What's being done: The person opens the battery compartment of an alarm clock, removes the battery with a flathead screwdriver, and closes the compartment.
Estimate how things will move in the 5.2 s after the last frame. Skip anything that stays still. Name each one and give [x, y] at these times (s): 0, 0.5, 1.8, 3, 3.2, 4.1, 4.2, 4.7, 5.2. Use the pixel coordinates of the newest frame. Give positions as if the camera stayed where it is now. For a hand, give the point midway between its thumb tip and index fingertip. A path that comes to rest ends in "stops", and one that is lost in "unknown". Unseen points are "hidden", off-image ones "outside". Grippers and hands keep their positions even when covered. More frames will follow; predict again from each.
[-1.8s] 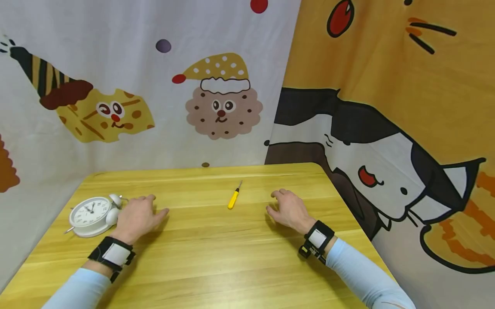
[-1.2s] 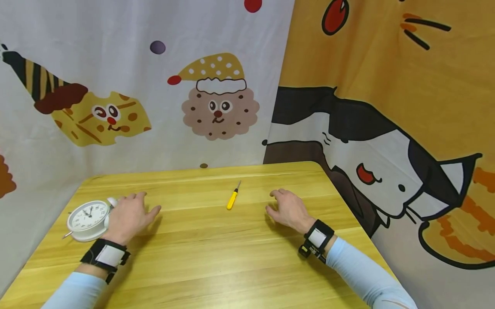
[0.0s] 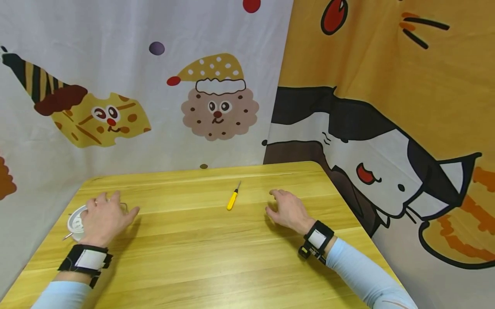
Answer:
white twin-bell alarm clock: [87, 221] [87, 221] [99, 220] [99, 221] [100, 220] [101, 221] [102, 221] [103, 221] [107, 221]
left hand: [127, 203] [115, 203] [104, 206] [93, 207] [92, 208] [91, 214] [92, 214] [93, 215] [97, 212]

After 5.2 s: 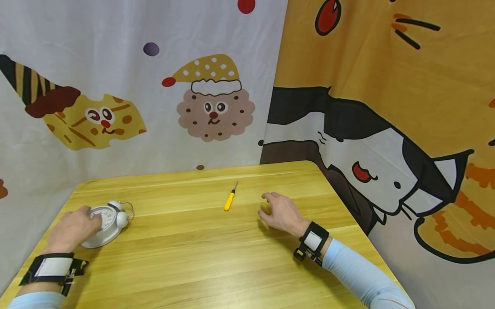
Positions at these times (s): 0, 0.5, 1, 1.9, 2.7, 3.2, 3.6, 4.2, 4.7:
white twin-bell alarm clock: [102, 224] [108, 223] [112, 224] [121, 224] [127, 225] [132, 224] [135, 224] [145, 220] [155, 218]
left hand: [92, 216] [96, 215] [100, 214] [107, 219] [115, 221] [122, 217] [124, 216] [135, 212] [146, 211]
right hand: [263, 205] [262, 205] [260, 206] [260, 206] [258, 207] [253, 208] [248, 210] [241, 212] [238, 215]

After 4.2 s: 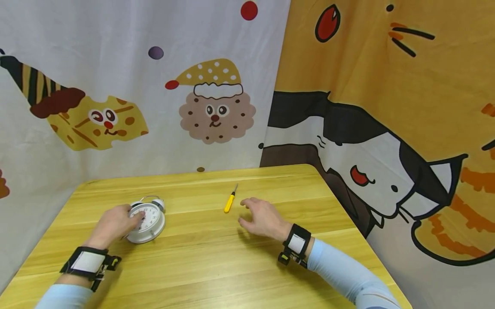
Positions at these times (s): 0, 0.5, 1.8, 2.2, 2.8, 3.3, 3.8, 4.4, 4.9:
white twin-bell alarm clock: [145, 221] [155, 219] [180, 211] [190, 208] [197, 207] stops
left hand: [136, 212] [147, 212] [176, 209] [185, 205] [194, 206] [196, 203] [196, 209] stops
right hand: [241, 213] [238, 216] [218, 216] [214, 215] [207, 210] [204, 208] [207, 210] stops

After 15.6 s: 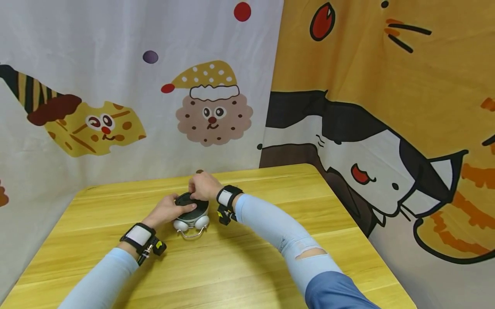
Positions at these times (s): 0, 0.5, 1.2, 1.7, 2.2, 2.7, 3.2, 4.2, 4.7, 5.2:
small black battery cover: [190, 197] [191, 196] [193, 195] [198, 189] [207, 182] [219, 177] [232, 173] [255, 183] [265, 188] [273, 192]
right hand: [192, 196] [190, 197] [192, 194] [199, 189] [209, 181] [221, 176] [235, 172] [259, 183] [270, 188] [278, 192]

